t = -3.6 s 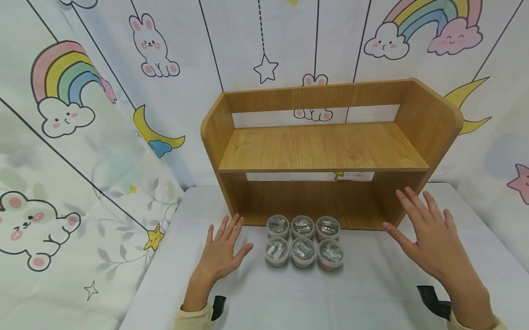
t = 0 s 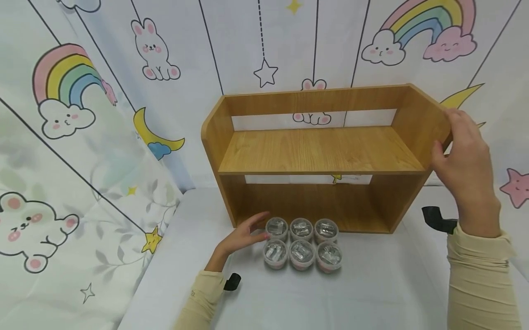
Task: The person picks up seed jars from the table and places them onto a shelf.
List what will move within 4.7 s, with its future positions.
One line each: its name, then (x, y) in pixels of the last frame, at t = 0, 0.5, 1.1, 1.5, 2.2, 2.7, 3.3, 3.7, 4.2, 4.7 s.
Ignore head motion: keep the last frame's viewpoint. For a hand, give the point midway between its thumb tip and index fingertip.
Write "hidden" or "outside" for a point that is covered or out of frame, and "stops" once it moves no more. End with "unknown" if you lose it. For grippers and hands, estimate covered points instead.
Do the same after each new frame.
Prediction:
small clear seed jar with yellow label: (277, 228) (277, 229) (270, 228) (260, 221) (254, 193) (252, 163) (245, 137) (248, 138) (251, 144) (249, 146)
left hand: (270, 226) (277, 228) (271, 226) (261, 221) (251, 192) (249, 160) (243, 131) (247, 130) (250, 133) (247, 136)

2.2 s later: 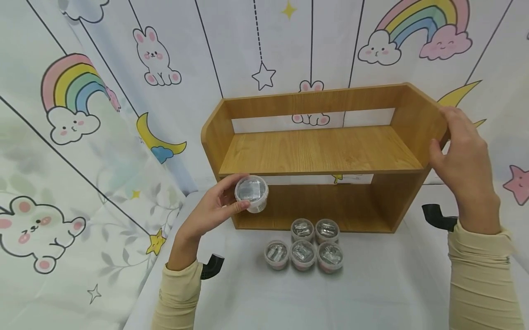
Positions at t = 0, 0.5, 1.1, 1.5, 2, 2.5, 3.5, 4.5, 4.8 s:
small clear seed jar with yellow label: (252, 193) (250, 163) (243, 139) (247, 140) (250, 145) stops
left hand: (250, 192) (246, 161) (240, 133) (245, 132) (248, 135) (246, 137) (238, 146) (249, 195) (264, 205)

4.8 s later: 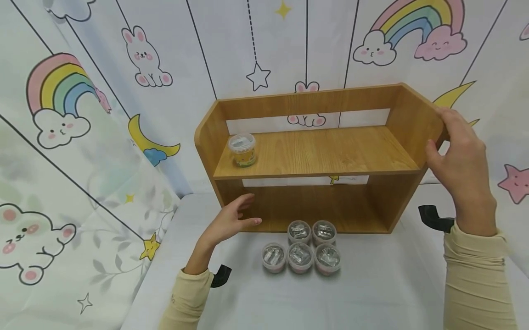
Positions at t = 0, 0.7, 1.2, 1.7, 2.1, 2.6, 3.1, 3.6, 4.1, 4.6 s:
small clear seed jar with yellow label: (299, 232) (299, 232) (299, 232) (301, 233) (301, 233) (296, 226) (295, 217) (299, 213) (298, 201) (305, 173)
left hand: (259, 208) (286, 223) (296, 230) (302, 234) (301, 235) (297, 227) (296, 219) (299, 215) (297, 202) (303, 174)

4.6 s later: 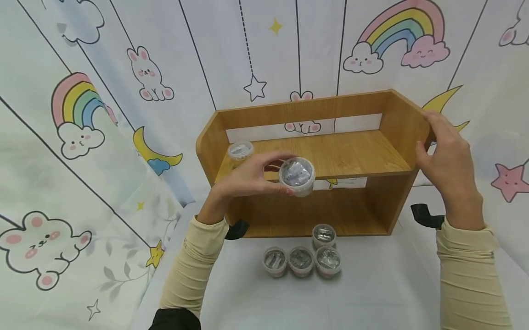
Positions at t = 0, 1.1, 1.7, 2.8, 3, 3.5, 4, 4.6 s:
small clear seed jar with yellow label: (298, 176) (296, 147) (294, 150) stops
left hand: (297, 177) (298, 143) (297, 146) (281, 154) (279, 163) (286, 195) (290, 211) (305, 220)

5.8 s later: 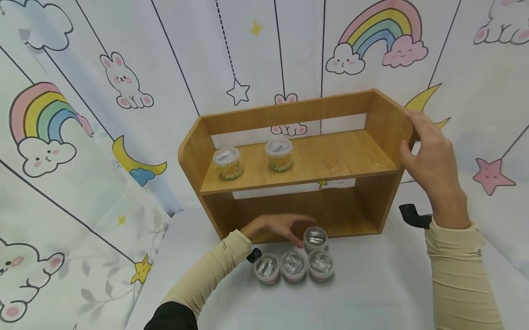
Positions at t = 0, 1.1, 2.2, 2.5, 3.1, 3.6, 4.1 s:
small clear seed jar with yellow label: (316, 239) (313, 238) (318, 229) (319, 225) (324, 220) (332, 207) (337, 193)
left hand: (311, 234) (317, 239) (321, 229) (323, 225) (327, 220) (335, 206) (340, 192)

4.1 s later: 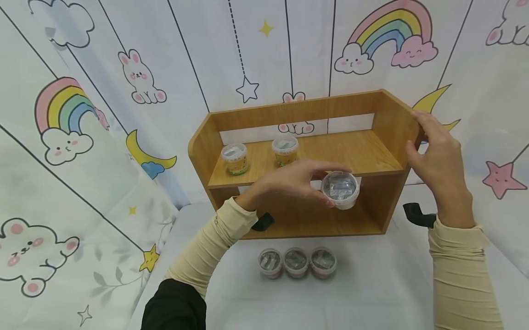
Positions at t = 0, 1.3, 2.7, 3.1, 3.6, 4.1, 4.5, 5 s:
small clear seed jar with yellow label: (341, 189) (346, 146) stops
left hand: (344, 188) (349, 142) (354, 140) (354, 139) (345, 136) (331, 147) (316, 169) (301, 199)

